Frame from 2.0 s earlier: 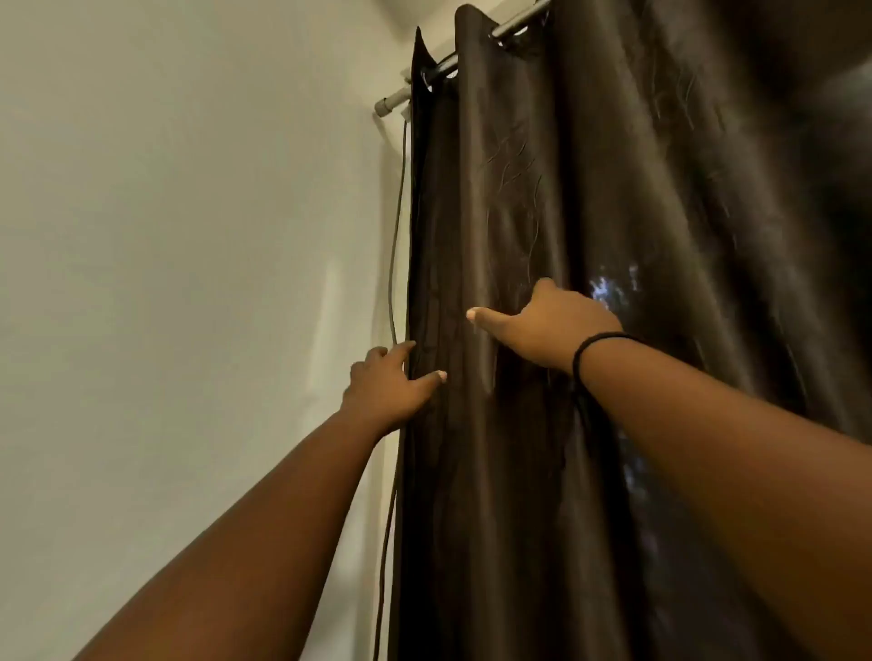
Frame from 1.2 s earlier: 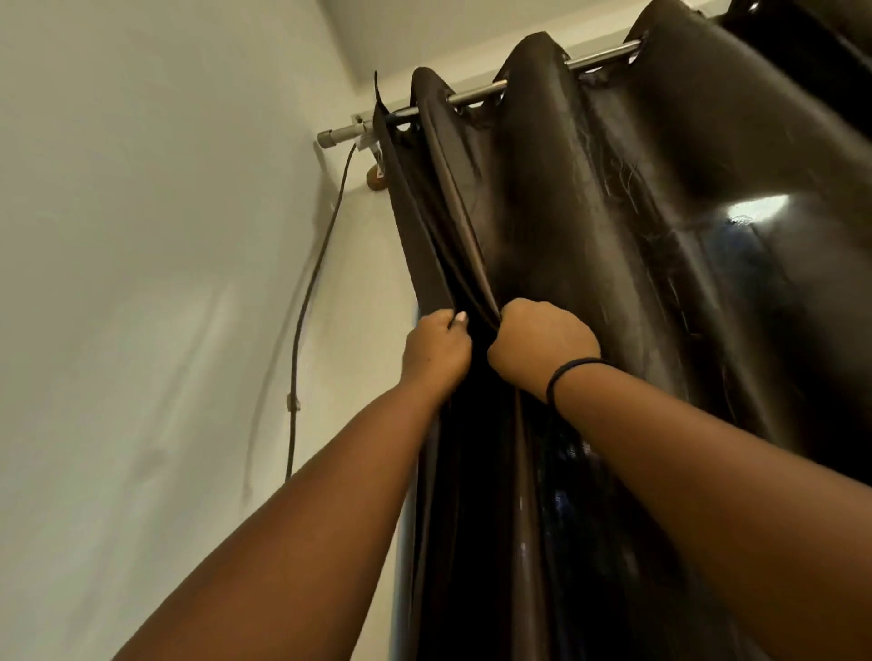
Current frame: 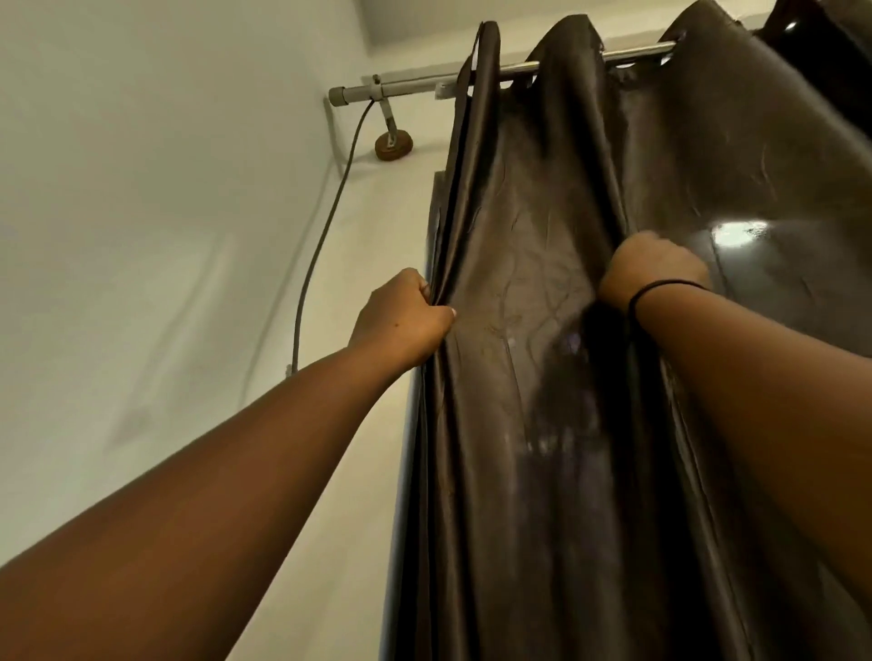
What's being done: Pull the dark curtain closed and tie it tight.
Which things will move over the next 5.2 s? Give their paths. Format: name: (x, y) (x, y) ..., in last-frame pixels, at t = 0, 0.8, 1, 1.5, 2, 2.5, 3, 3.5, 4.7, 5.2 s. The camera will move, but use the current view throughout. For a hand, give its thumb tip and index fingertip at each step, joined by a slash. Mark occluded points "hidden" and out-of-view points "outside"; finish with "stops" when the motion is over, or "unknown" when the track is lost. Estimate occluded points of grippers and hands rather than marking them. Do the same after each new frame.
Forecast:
dark brown curtain: (572, 341) (555, 312) (575, 314) (668, 321) (770, 328) (634, 317) (664, 326) (636, 323) (482, 390) (487, 610)
left hand: (451, 304)/(430, 303) (459, 237)/(433, 260) (521, 276)/(451, 240) (607, 287)/(597, 300) (759, 276)/(753, 294) (570, 301)/(541, 275) (632, 237)/(543, 224) (603, 300)/(542, 251) (497, 340)/(478, 323) (516, 617)/(494, 562)
right hand: (616, 274)/(647, 256) (450, 242)/(444, 256) (553, 197)/(594, 186) (738, 266)/(727, 264) (777, 243)/(774, 251) (548, 260)/(540, 266) (697, 204)/(743, 170) (709, 264)/(708, 267) (429, 265)/(448, 306) (451, 525)/(458, 541)

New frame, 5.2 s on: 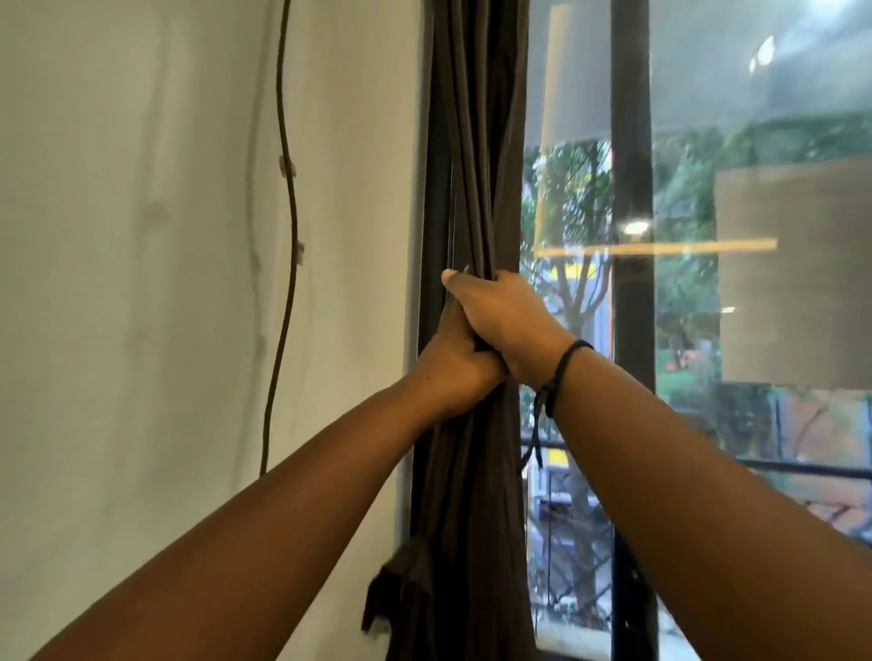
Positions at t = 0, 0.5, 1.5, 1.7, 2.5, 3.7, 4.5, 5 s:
dark brown curtain: (477, 334) (455, 443) (454, 483) (458, 477) (482, 470) (478, 462) (452, 472) (425, 482)
left hand: (499, 334)/(486, 301) (470, 582)/(431, 476) (429, 535)/(491, 547) (434, 531)/(449, 526) (475, 616)/(454, 598) (489, 569)/(491, 553) (470, 613)/(496, 577) outside/(466, 643)
right hand: (442, 266)/(453, 286) (456, 460)/(447, 487) (442, 610)/(422, 590) (466, 568)/(459, 556) (492, 589)/(502, 601) (496, 574)/(478, 563) (495, 598)/(510, 596) (468, 613)/(470, 620)

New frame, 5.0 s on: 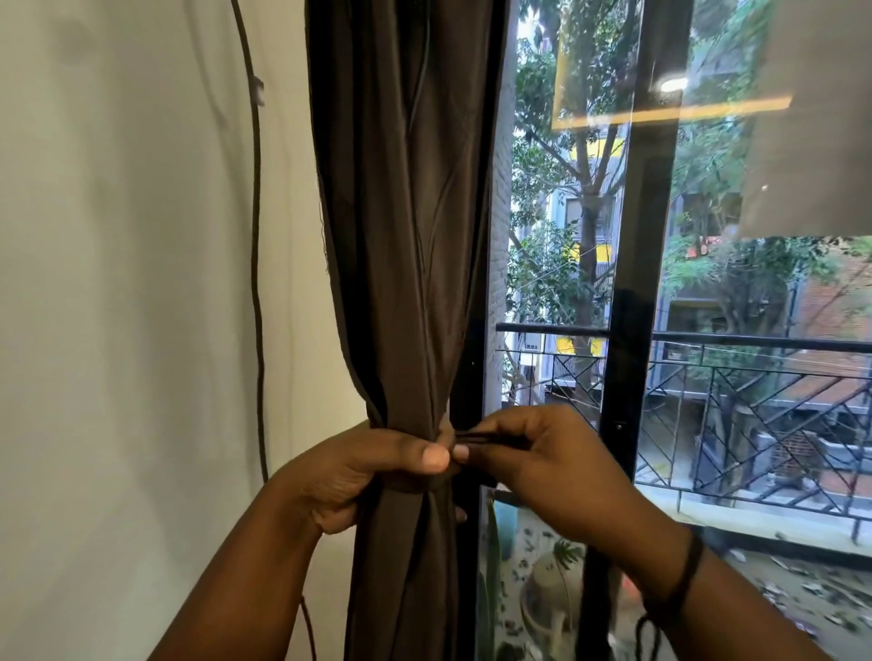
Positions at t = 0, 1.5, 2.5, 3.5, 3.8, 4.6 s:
dark brown curtain: (406, 334) (473, 336) (421, 327) (443, 341) (426, 332) (393, 339)
left hand: (452, 480)/(446, 467) (509, 410)/(498, 395) (440, 446)/(460, 408) (471, 496)/(473, 464) (432, 467)/(434, 435) (392, 485)/(407, 441)
right hand: (451, 449)/(453, 455) (541, 454)/(527, 386) (428, 420)/(436, 380) (443, 461)/(453, 430) (420, 437)/(445, 424) (385, 436)/(387, 454)

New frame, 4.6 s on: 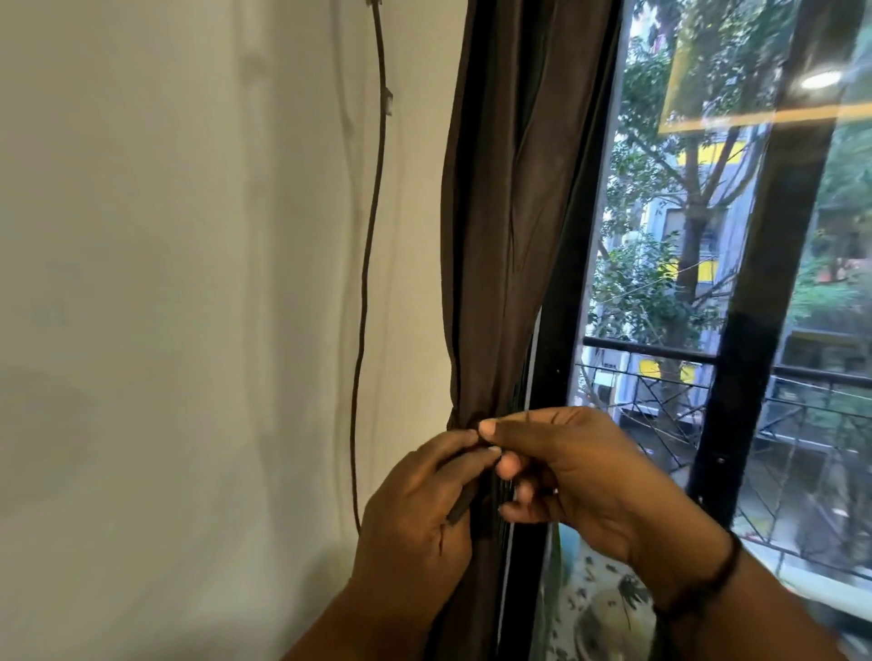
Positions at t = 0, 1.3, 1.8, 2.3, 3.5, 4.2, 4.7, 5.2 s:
dark brown curtain: (490, 334) (520, 362) (542, 354) (546, 327) (602, 510) outside outside outside
left hand: (477, 474)/(496, 434) (495, 501)/(485, 524) (551, 510)/(528, 542) (527, 487)/(503, 520) outside outside unknown
right hand: (475, 426)/(476, 444) (514, 403)/(540, 449) (566, 362)/(564, 386) (596, 230)/(620, 242) outside outside unknown

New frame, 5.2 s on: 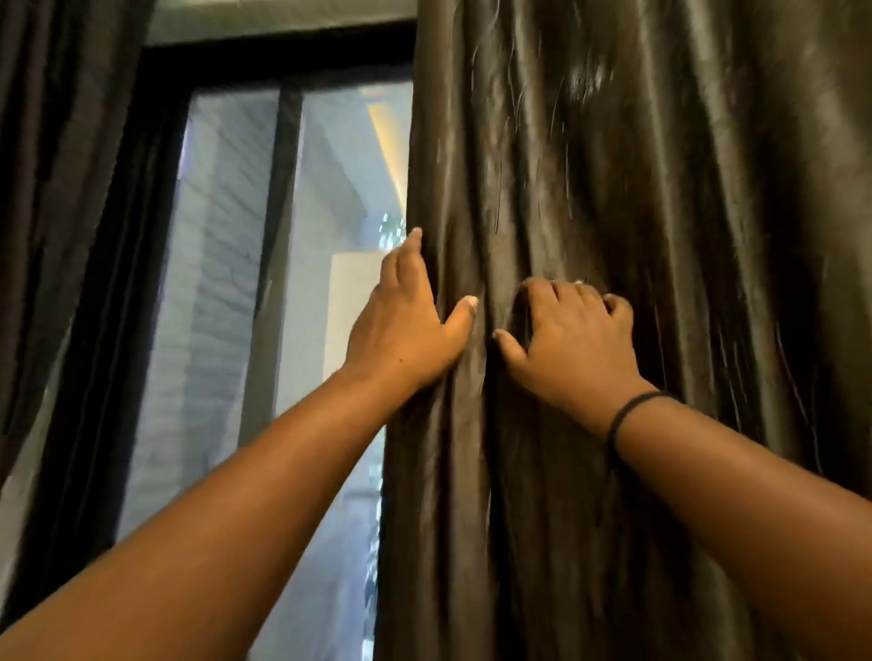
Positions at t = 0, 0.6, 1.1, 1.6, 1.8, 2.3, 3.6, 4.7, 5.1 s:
dark brown curtain: (613, 327) (623, 217) (705, 215) (703, 209) (676, 221) (670, 203) (780, 202) (618, 225) (627, 333)
left hand: (475, 297)/(418, 228) (501, 101)/(469, 113) (692, 76)/(672, 87) (712, 61)/(683, 107) (687, 108)/(649, 107) (569, 123)/(572, 96) (821, 62)/(819, 83) (636, 211)/(612, 170) (702, 279)/(609, 204)
right hand: (499, 336)/(529, 289) (623, 130)/(678, 49) (711, 72)/(699, 73) (764, 50)/(768, 47) (661, 29)/(655, 43) outside/(697, 23) (843, 60)/(802, 66) (591, 141)/(586, 149) (597, 190)/(617, 179)

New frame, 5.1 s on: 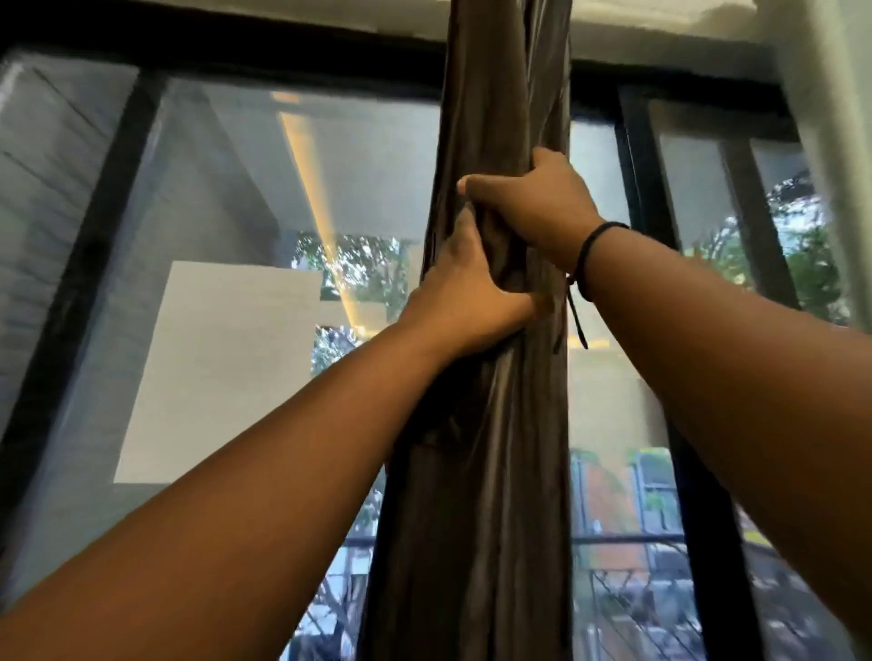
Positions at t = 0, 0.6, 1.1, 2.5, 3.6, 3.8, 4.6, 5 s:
dark brown curtain: (490, 341) (539, 405) (516, 406) (506, 383) (575, 367) (582, 380) (600, 375) (599, 381)
left hand: (557, 285)/(478, 194) (625, 445)/(512, 342) (529, 356)/(518, 354) (545, 393)/(529, 346) (668, 366)/(679, 373) (718, 313)/(735, 302) (533, 296)/(515, 268) (518, 325)/(561, 312)
right hand: (460, 173)/(489, 168) (541, 330)/(528, 327) (530, 417)/(505, 423) (486, 334)/(490, 344) (562, 385)/(537, 345) (576, 331)/(563, 314) (605, 386)/(588, 329) (580, 356)/(571, 356)

